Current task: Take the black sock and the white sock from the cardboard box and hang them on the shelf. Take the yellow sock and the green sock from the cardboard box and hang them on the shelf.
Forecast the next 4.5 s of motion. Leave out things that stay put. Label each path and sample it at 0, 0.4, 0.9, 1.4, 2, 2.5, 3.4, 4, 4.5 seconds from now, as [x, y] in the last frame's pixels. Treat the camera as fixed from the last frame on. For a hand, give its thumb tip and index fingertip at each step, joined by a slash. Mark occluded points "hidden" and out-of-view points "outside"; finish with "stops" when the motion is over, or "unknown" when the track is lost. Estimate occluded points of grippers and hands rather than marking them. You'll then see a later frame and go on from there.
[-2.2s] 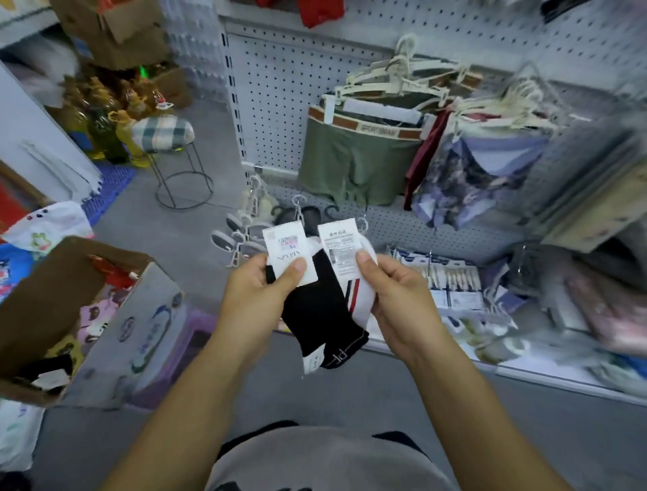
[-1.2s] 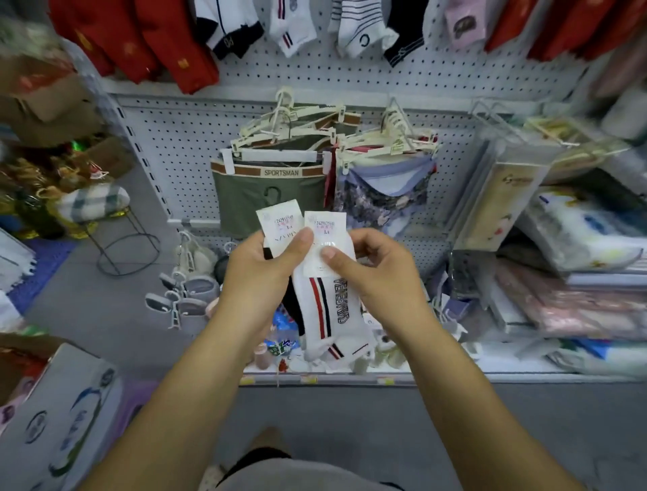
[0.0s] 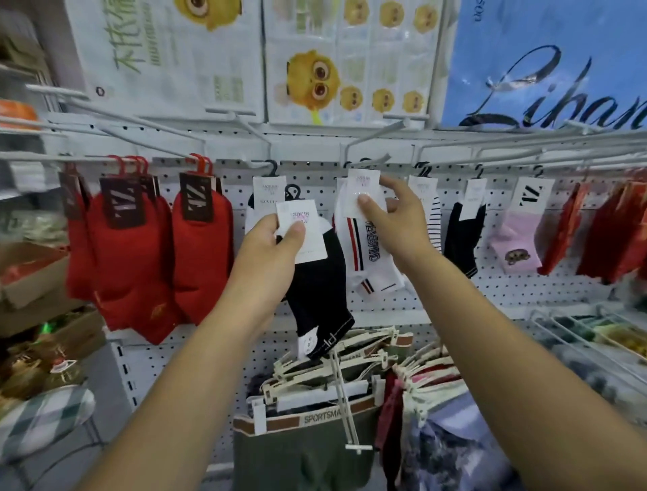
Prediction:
black sock with white tag: [315, 278] [314, 281] [323, 293] [476, 311] [527, 243] [488, 238] [545, 248] hidden hidden
white sock with red and black stripes: [366, 238] [357, 243] [349, 230] [349, 230] [349, 230] [349, 230] [349, 230] hidden hidden
left hand: [299, 219]/[310, 217] [300, 228]/[302, 226] [310, 241]/[317, 239] [452, 250]/[451, 259] [512, 179]/[490, 154] [498, 190]/[495, 160] [470, 349]/[438, 310] outside unknown
right hand: [363, 195]/[372, 180] [347, 203]/[352, 183] [367, 227]/[365, 228] [479, 266]/[468, 270] [526, 194]/[520, 193] [490, 198]/[488, 198] [514, 343]/[502, 296] outside outside

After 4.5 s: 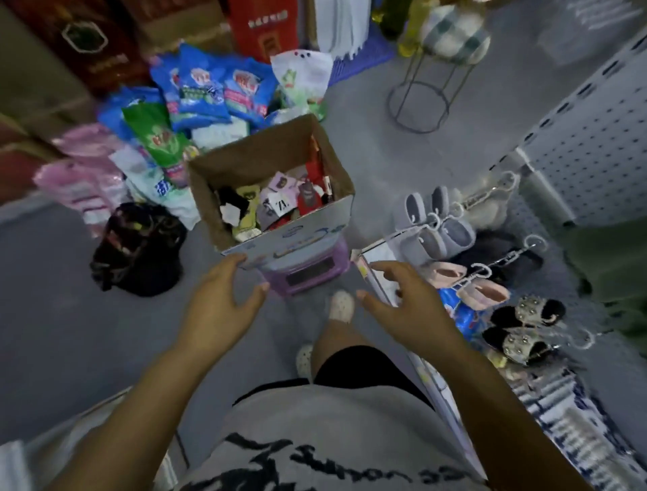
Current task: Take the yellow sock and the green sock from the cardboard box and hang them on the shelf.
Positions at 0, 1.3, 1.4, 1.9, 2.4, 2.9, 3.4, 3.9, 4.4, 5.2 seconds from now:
yellow bear sock: hidden [250, 194] [250, 193] [245, 185] [255, 172] [253, 211] [250, 220] [234, 199] [224, 183] [428, 283]
green bear sock: hidden hidden hidden hidden hidden hidden [285, 209] [282, 179] [279, 157] [496, 351]
left hand: [267, 286]/[249, 258] [199, 197]/[201, 204] [199, 196]/[200, 203] [199, 195]/[200, 202] [228, 183]/[249, 194] [240, 193]/[247, 204] [238, 210]/[248, 211] [222, 187]/[226, 188] [209, 162]/[214, 162] [452, 244]/[461, 250]
right hand: [363, 296]/[367, 271] [247, 196]/[258, 189] [252, 194]/[257, 190] [252, 183]/[254, 185] [273, 168]/[269, 172] [281, 173]/[285, 182] [282, 205]/[281, 199] [281, 167]/[285, 167] [284, 139]/[286, 149] [565, 377]/[546, 362]

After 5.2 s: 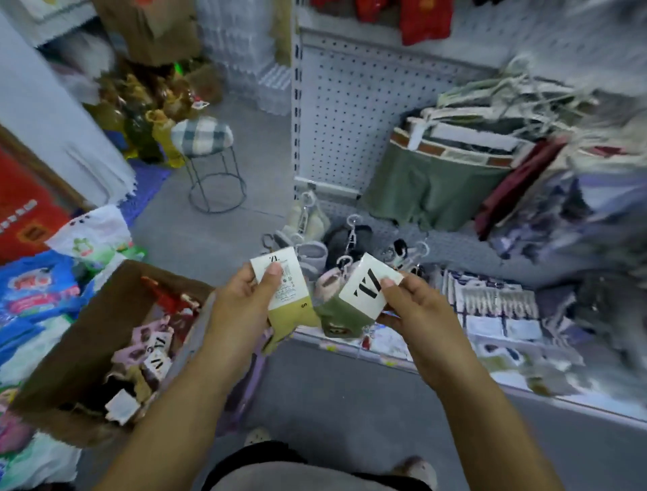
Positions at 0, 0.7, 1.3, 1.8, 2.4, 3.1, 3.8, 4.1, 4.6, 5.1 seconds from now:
yellow bear sock: [286, 302] outside outside outside outside outside outside outside outside outside
green bear sock: [356, 301] outside outside outside outside outside outside outside hidden hidden
left hand: [276, 268]/[285, 267] outside outside outside outside outside outside outside outside outside
right hand: [385, 281]/[373, 282] outside outside outside outside outside outside outside outside outside

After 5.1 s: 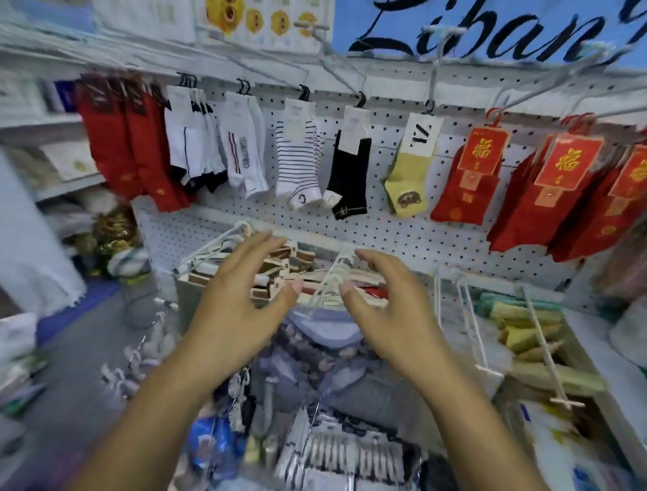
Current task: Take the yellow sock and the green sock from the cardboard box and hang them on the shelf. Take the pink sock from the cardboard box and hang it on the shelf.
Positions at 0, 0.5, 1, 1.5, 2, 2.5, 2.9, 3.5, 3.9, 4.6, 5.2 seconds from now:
left hand: [300, 280]/[290, 233] outside outside outside outside outside outside outside outside outside outside
right hand: [345, 283]/[353, 247] outside outside outside outside outside outside outside outside outside outside

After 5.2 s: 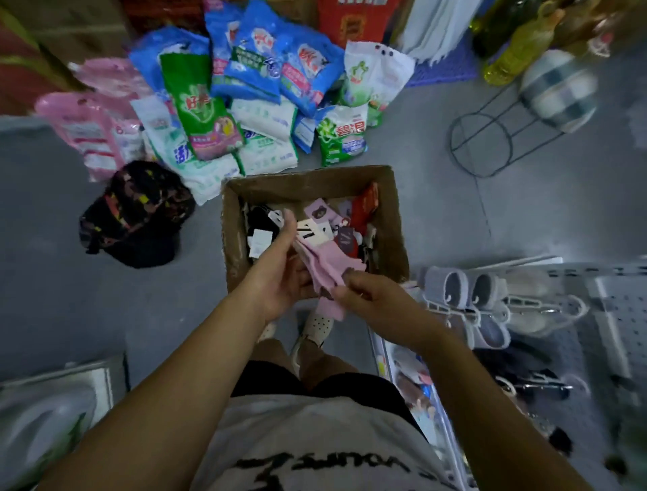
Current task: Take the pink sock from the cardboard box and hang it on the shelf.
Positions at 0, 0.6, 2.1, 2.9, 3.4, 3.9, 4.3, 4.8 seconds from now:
pink bear sock: [315, 271] [325, 306] hidden hidden hidden hidden hidden hidden
pink bear sock: [330, 255] [363, 330] hidden hidden hidden hidden hidden hidden
left hand: [297, 211]/[324, 235] [356, 303]/[371, 301] unknown
right hand: [334, 290]/[349, 308] [405, 328]/[386, 322] unknown

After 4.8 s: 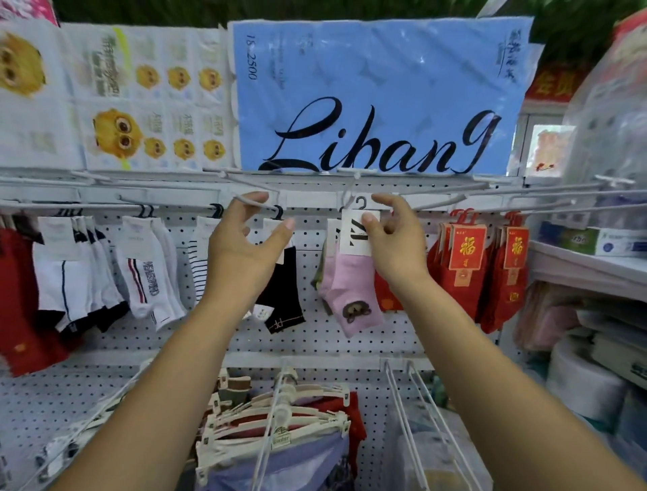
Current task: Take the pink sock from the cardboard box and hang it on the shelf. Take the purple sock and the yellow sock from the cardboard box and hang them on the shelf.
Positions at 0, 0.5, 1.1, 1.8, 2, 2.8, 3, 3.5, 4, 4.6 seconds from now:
pink bear sock: [355, 273] [343, 275] [342, 277] [342, 277] hidden hidden hidden hidden hidden hidden
left hand: [291, 220]/[270, 199] [292, 238]/[272, 207] [289, 271]/[268, 234] outside unknown
right hand: [369, 213]/[372, 198] [348, 223]/[349, 206] [359, 261]/[370, 235] outside unknown

